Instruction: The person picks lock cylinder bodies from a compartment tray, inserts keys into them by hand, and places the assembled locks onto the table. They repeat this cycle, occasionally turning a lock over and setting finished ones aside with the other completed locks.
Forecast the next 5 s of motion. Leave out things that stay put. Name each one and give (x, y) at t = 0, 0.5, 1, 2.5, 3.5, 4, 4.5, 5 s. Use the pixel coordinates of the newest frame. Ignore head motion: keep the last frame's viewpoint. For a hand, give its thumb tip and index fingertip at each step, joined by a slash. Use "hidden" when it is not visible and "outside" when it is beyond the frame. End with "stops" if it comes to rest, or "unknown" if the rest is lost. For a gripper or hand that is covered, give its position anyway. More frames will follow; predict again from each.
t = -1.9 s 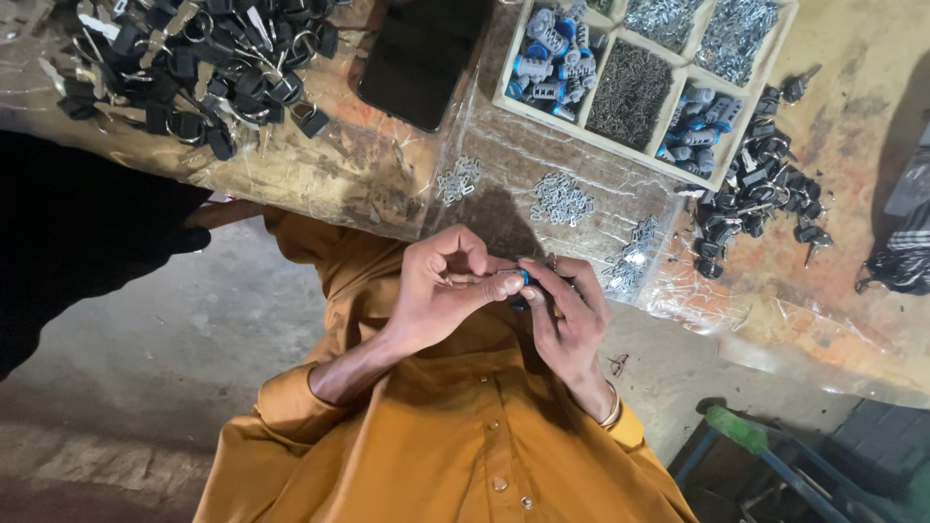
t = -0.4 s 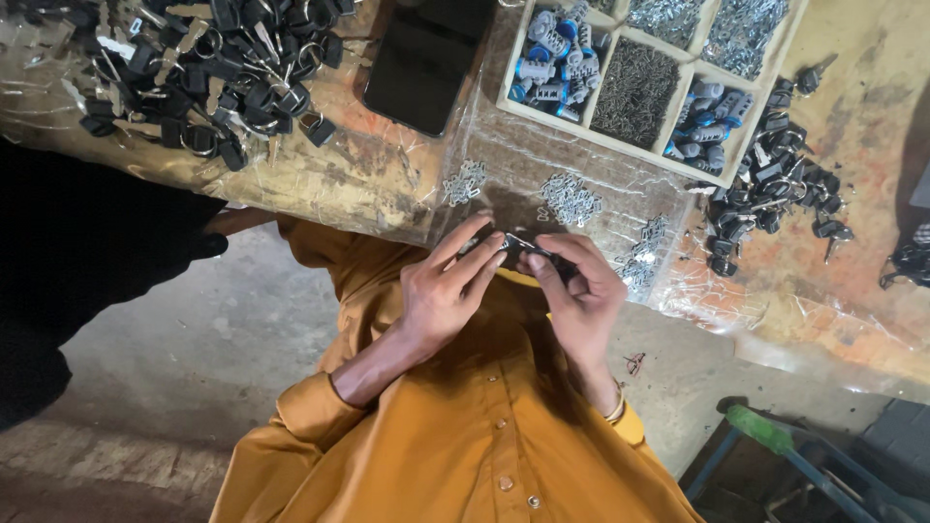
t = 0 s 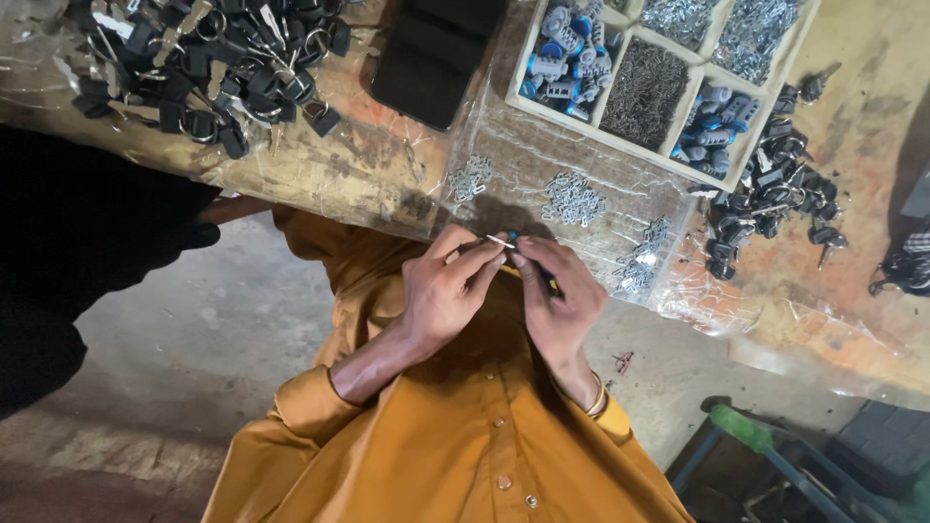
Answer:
silver lock cylinder with blue end: (507, 241) (515, 239) (519, 239) (520, 240) (509, 258) (510, 277) (494, 295) (484, 293)
black-headed keys on a ring: (529, 256) (500, 240) (504, 239) (553, 259) (549, 267) (552, 285) (536, 307) (553, 300)
left hand: (500, 258)/(500, 242) (491, 266)/(501, 250) (498, 267)/(505, 248) (511, 254)/(513, 248) (506, 266)/(469, 258) (509, 287)/(517, 266) (489, 300)/(493, 287) (475, 291)/(477, 282)
right hand: (519, 256)/(527, 245) (531, 261)/(520, 245) (534, 258)/(522, 240) (543, 259)/(548, 242) (524, 271)/(523, 246) (529, 287)/(530, 266) (506, 310)/(511, 290) (537, 301)/(542, 286)

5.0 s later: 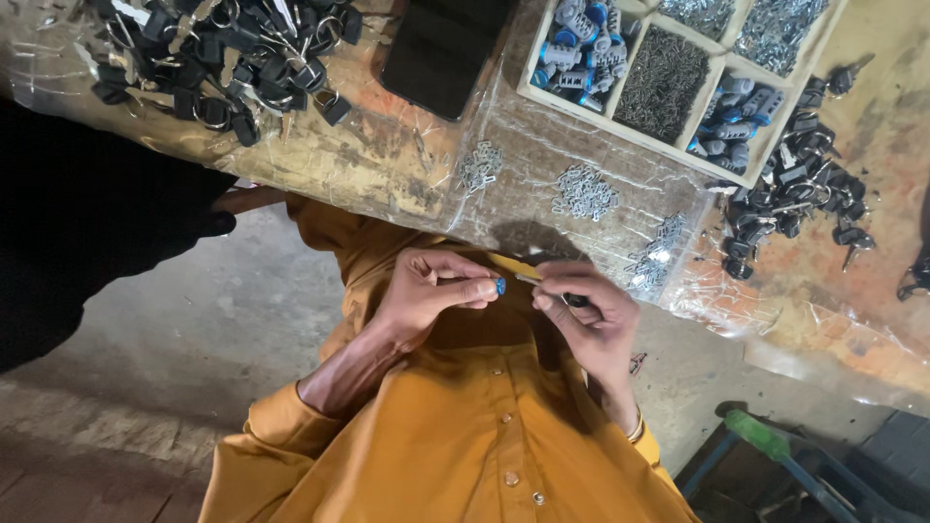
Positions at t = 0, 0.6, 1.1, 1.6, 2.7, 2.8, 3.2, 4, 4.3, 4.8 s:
silver lock cylinder with blue end: (494, 288) (495, 299) (492, 304) (488, 304) (547, 307) (560, 298) (617, 263) hidden hidden hidden
black-headed keys on a ring: (564, 296) (523, 303) (516, 313) (514, 311) (577, 312) (590, 306) (644, 270) hidden hidden hidden
left hand: (485, 286)/(488, 276) (484, 293)/(459, 284) (489, 304)/(465, 291) (485, 305)/(439, 292) (500, 321)/(474, 232) (493, 274)/(444, 171) (504, 262)/(466, 164) (497, 240)/(487, 174) (496, 250)/(503, 178) (548, 192)/(563, 141)
right hand: (548, 297)/(553, 282) (531, 308)/(537, 297) (523, 321)/(525, 314) (519, 316)/(519, 314) (569, 318)/(577, 302) (581, 311)/(592, 293) (639, 272)/(652, 256) outside (757, 153)/(790, 122) (780, 170)/(795, 167)

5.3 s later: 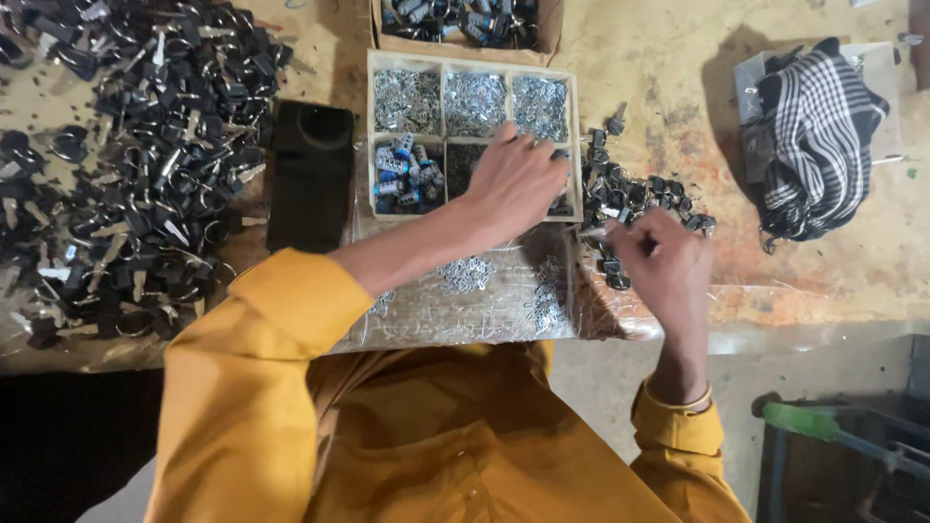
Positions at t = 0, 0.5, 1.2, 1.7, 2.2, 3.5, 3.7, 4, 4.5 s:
black-headed keys on a ring: (610, 235) (546, 236) (536, 240) (536, 240) (536, 240) (536, 240) (536, 240) (536, 240) hidden
silver lock cylinder with blue end: hidden hidden (451, 184) (475, 191) (476, 203) stops
left hand: (551, 188)/(547, 181) (570, 186)/(565, 172) (461, 195)/(458, 176) (475, 204)/(478, 180) (473, 216)/(478, 192) stops
right hand: (613, 225)/(639, 243) (545, 251)/(555, 235) (457, 367)/(463, 287) (500, 324)/(501, 287) (552, 332)/(581, 299) (543, 229)/(549, 220) (509, 203)/(509, 193) (514, 190)/(509, 180) (504, 204)/(495, 190)

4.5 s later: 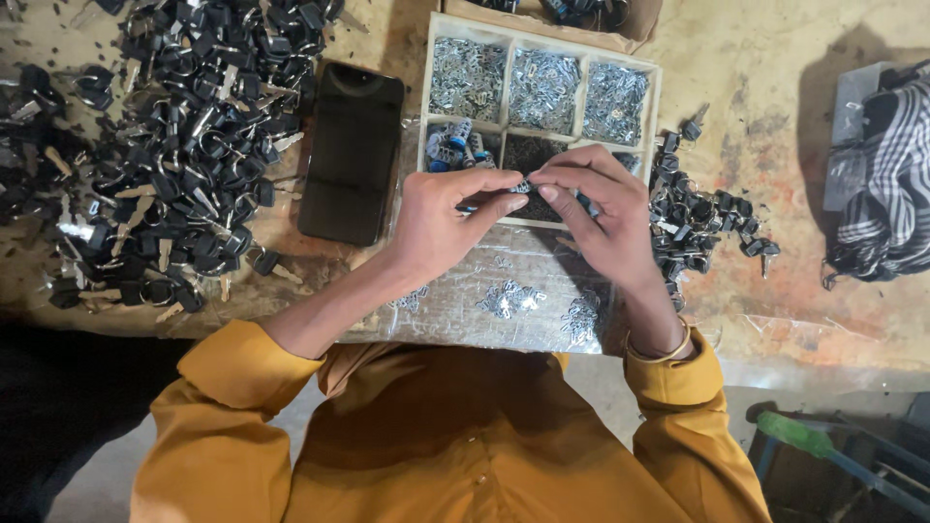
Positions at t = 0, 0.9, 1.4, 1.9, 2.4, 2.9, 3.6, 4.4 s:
left hand: (519, 202)/(518, 175) (525, 200)/(523, 176) (526, 203)/(522, 182) (530, 205)/(525, 183) (536, 211)/(530, 190) (535, 211)/(531, 190) (524, 205)/(524, 188) (524, 204)/(522, 189)
right hand: (545, 193)/(539, 177) (558, 176)/(558, 165) (544, 195)/(538, 185) (547, 195)/(546, 180) (550, 202)/(541, 192) (547, 199)/(537, 187) (542, 199)/(541, 186) (556, 187)/(555, 176)

